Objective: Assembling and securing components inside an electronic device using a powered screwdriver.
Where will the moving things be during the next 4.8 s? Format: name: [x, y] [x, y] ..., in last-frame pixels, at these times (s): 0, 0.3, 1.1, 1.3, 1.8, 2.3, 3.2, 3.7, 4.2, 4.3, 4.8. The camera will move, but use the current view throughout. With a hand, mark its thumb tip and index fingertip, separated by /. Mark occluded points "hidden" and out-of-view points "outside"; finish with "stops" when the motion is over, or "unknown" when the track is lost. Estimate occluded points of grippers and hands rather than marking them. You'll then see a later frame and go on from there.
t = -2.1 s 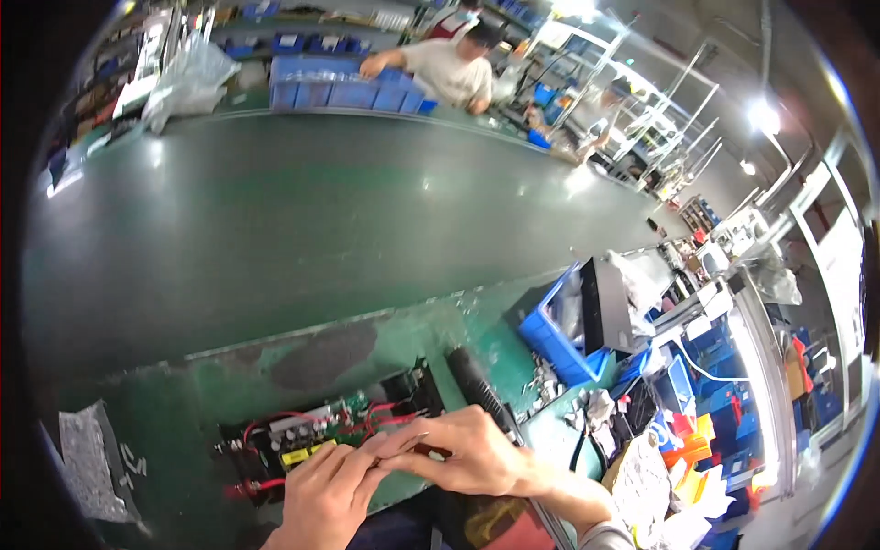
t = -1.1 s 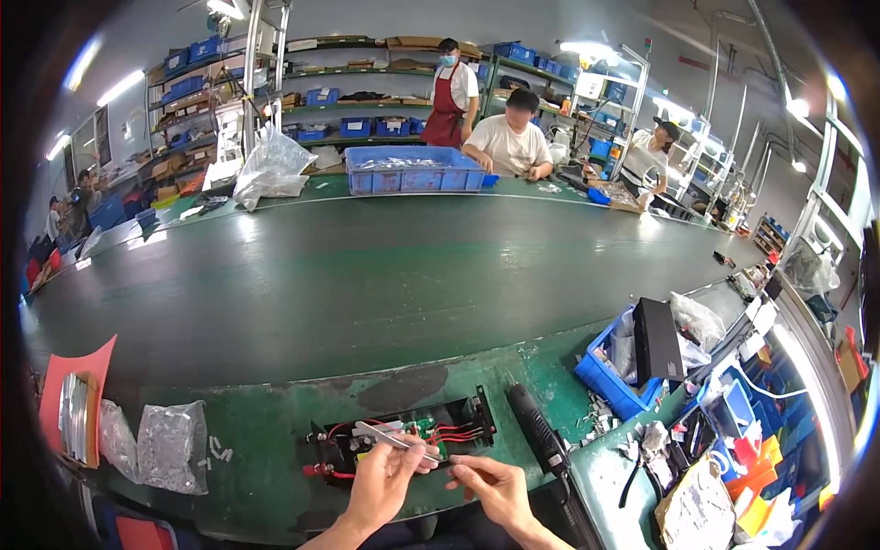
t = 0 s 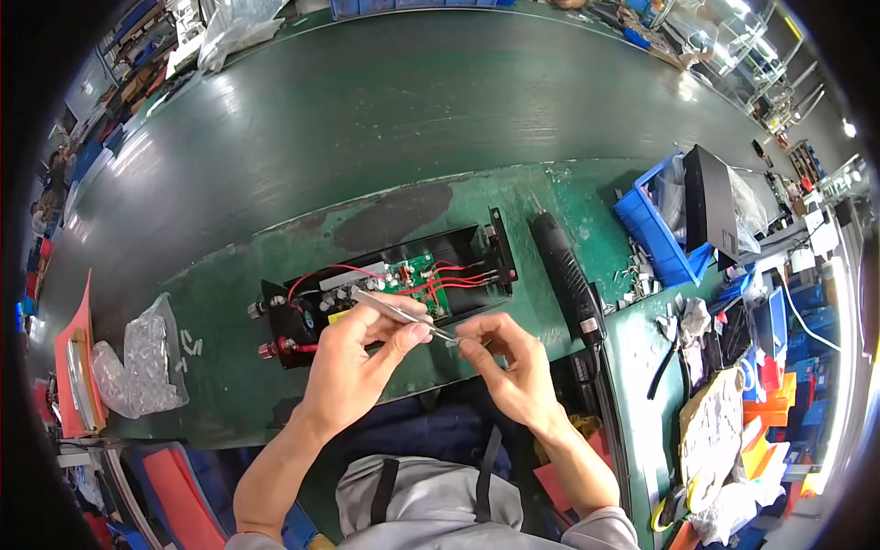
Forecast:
black electric screwdriver: [567, 275] [567, 275] [570, 282] [560, 364] [452, 439] [452, 444] [459, 442] [440, 423] [459, 447] [455, 450] [456, 465]
metal tweezers: [401, 315] [401, 316] [388, 348] [390, 348] [395, 341] [398, 342] [396, 339] [406, 346] [417, 353] [410, 365] [417, 380]
small metal clip: [452, 341] [453, 339] [417, 322] [417, 319] [418, 320] [420, 317] [421, 315] hidden hidden hidden hidden
left hand: [416, 331]/[413, 311] [417, 331]/[411, 314] [394, 352]/[395, 330] [396, 346]/[398, 330] [398, 344]/[401, 320] [400, 344]/[403, 320] [400, 344]/[402, 318] [401, 348]/[396, 342] [401, 352]/[414, 324] [403, 367]/[410, 336] [392, 375]/[411, 339]
right hand: [462, 345]/[460, 331] [462, 346]/[460, 328] [571, 320]/[596, 290] [552, 393]/[565, 381] [447, 478]/[458, 451] [444, 485]/[453, 451] [497, 443]/[455, 454] [457, 478]/[451, 461] [455, 483]/[457, 459] [451, 485]/[452, 455] [491, 468]/[447, 475]

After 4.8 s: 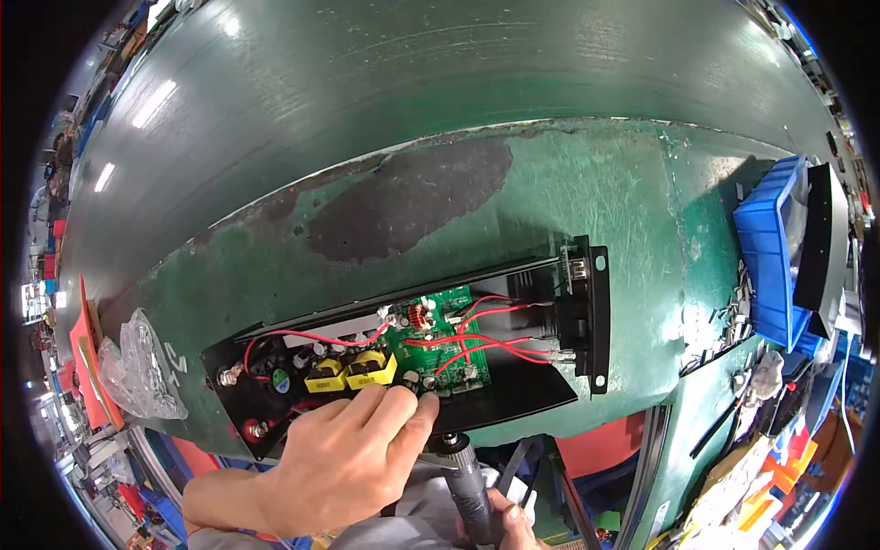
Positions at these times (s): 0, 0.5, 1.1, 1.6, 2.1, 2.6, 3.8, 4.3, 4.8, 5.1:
black inverter case with circuit board: [410, 355] [405, 354] [405, 351] [410, 380] [396, 333] [383, 297] [390, 371] [409, 373] [405, 372] [389, 363]
black electric screwdriver: [470, 491] [468, 490] [502, 483] [539, 461] [592, 419] [657, 284] [657, 284] [657, 284] [657, 284] [622, 318]
metal tweezers: [429, 459] [426, 470] [440, 453] [421, 368] [403, 268] [306, 300] [420, 464] [388, 420] [406, 440] [399, 431]
left hand: [397, 440]/[425, 403] [397, 441]/[427, 404] [406, 432]/[441, 396] [360, 355]/[351, 323] [363, 284]/[330, 286] [325, 320]/[375, 355] [427, 450]/[414, 438] [395, 388]/[382, 383] [421, 408]/[395, 413] [429, 433]/[405, 412]
right hand: [505, 510]/[460, 491] [496, 503]/[459, 485] [533, 496]/[485, 483] [566, 476]/[523, 456] [562, 483]/[575, 440] [642, 410]/[676, 377] [614, 360]/[592, 358] [636, 325]/[586, 371] [664, 377]/[697, 358] [600, 385]/[656, 355]

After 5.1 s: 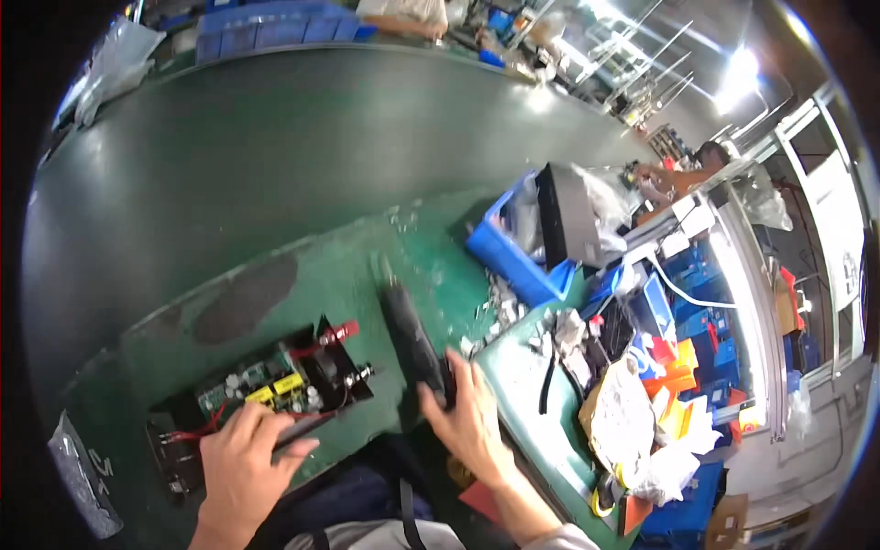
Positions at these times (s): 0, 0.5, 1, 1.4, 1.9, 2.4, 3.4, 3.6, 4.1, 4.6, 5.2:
black inverter case with circuit board: [264, 399] [263, 400] [269, 400] [270, 400] [269, 418] [278, 429] [276, 428] [267, 426] [264, 415] [275, 397] [268, 402]
black electric screwdriver: [415, 341] [403, 490] [374, 507] [372, 506] [380, 515] [412, 548] [411, 536] [402, 531] [381, 522] [368, 504] [378, 508]
metal tweezers: [286, 450] [295, 450] [291, 452] [298, 459] [315, 472] [325, 479] [334, 461] [329, 466] [324, 464] [295, 454] [311, 458]
left hand: [308, 448]/[284, 430] [298, 445]/[289, 427] [303, 441]/[294, 424] [300, 444]/[291, 425] [296, 467]/[298, 432] [289, 478]/[304, 438] [302, 470]/[300, 440] [302, 469]/[297, 439] [303, 454]/[294, 436] [297, 447]/[290, 423] [292, 449]/[289, 430]
right hand: [422, 389]/[453, 353] [405, 534]/[403, 515] [408, 527]/[390, 512] [416, 520]/[385, 524] [422, 524]/[384, 523] outside/[415, 548] outside/[407, 537] outside/[405, 530] [422, 519]/[384, 545] [383, 546]/[381, 514] [407, 535]/[370, 531]

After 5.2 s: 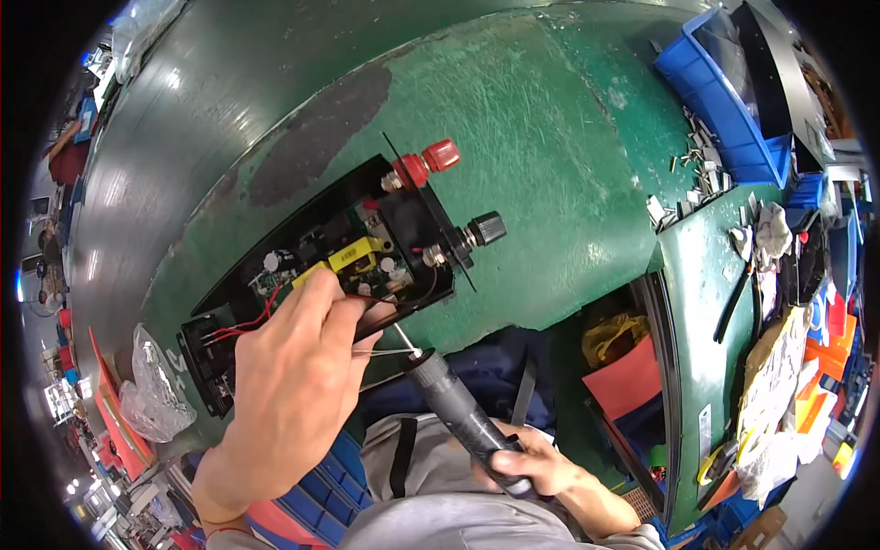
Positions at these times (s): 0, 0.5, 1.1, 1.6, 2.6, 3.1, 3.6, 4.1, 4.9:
black inverter case with circuit board: [323, 272] [318, 284] [309, 281] [331, 266] [320, 279] [320, 293] [329, 294] [325, 297] [322, 301]
black electric screwdriver: [466, 419] [480, 401] [471, 408] [455, 412] [430, 350] [469, 342] [479, 445] [476, 467] [635, 310]
metal tweezers: [378, 352] [415, 349] [395, 346] [368, 356] hidden hidden [412, 370] [399, 396] hidden
left hand: [356, 337]/[349, 312] [380, 337]/[361, 326] [368, 336]/[354, 325] [356, 333]/[347, 307] [379, 337]/[371, 322] [381, 347]/[371, 329] [369, 355]/[365, 322] [357, 389]/[356, 345] [218, 423]/[211, 403]
right hand: [488, 463]/[453, 436] [511, 447]/[479, 430] [473, 465]/[476, 426] [458, 467]/[470, 415] [505, 433]/[454, 434] [504, 418]/[484, 411] [507, 444]/[475, 439] [490, 446]/[436, 487] [628, 387]/[623, 342]

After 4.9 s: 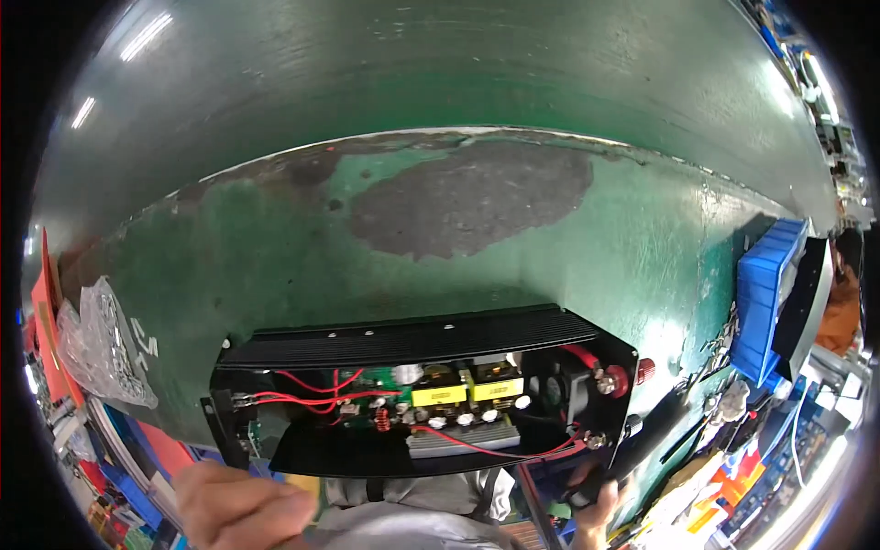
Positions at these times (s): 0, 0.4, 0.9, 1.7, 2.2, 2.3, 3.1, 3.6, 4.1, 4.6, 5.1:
black electric screwdriver: [635, 447] [673, 310] stops
metal tweezers: hidden hidden hidden [573, 497] [458, 461] [451, 457] [489, 463] [543, 481] [608, 496] [593, 528] [565, 511]
left hand: [284, 521]/[267, 495] [161, 490]/[176, 468] outside [413, 460]/[423, 459] [393, 470]/[414, 463] [389, 473]/[414, 464] [394, 474]/[411, 463] [397, 470]/[412, 460] [400, 472]/[415, 464] [483, 518]/[510, 535] [528, 513]/[579, 511]
right hand: [604, 488]/[600, 445] [647, 442]/[675, 419] [417, 549]/[408, 532] [553, 490]/[565, 489] [475, 492]/[465, 485] [470, 489]/[455, 481] [500, 489]/[477, 480] [494, 482]/[451, 459] [525, 471]/[517, 467] [538, 525]/[547, 524] [558, 515]/[573, 499]

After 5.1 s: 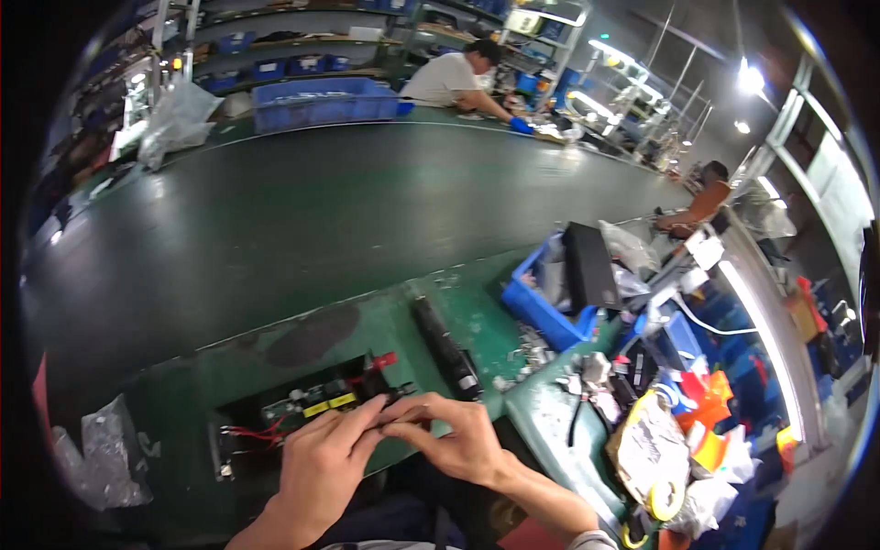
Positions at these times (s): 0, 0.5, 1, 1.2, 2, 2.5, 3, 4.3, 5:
black electric screwdriver: [444, 348] [444, 348] [444, 348] [444, 348] [444, 348] [444, 348] [458, 510] [386, 516] [409, 547]
metal tweezers: [392, 423] [313, 389] [298, 428] [294, 432] [264, 431] [285, 438] [290, 435] [287, 438] [291, 461]
small metal clip: hidden hidden [358, 432] [359, 441] [306, 428] [313, 430] [316, 432] [316, 432] hidden
left hand: [373, 435]/[372, 395] [343, 412]/[336, 400] [325, 434]/[324, 420] [308, 436]/[308, 422] [282, 435]/[275, 427] [296, 440]/[293, 434] [299, 437]/[298, 428] [303, 439]/[300, 429] [313, 454]/[303, 435]
right hand: [391, 429]/[385, 409] [381, 415]/[366, 399] [365, 436]/[359, 431] [371, 439]/[362, 433] [433, 413]/[433, 394] [467, 387]/[486, 356] outside/[448, 536] [411, 541]/[405, 524] outside

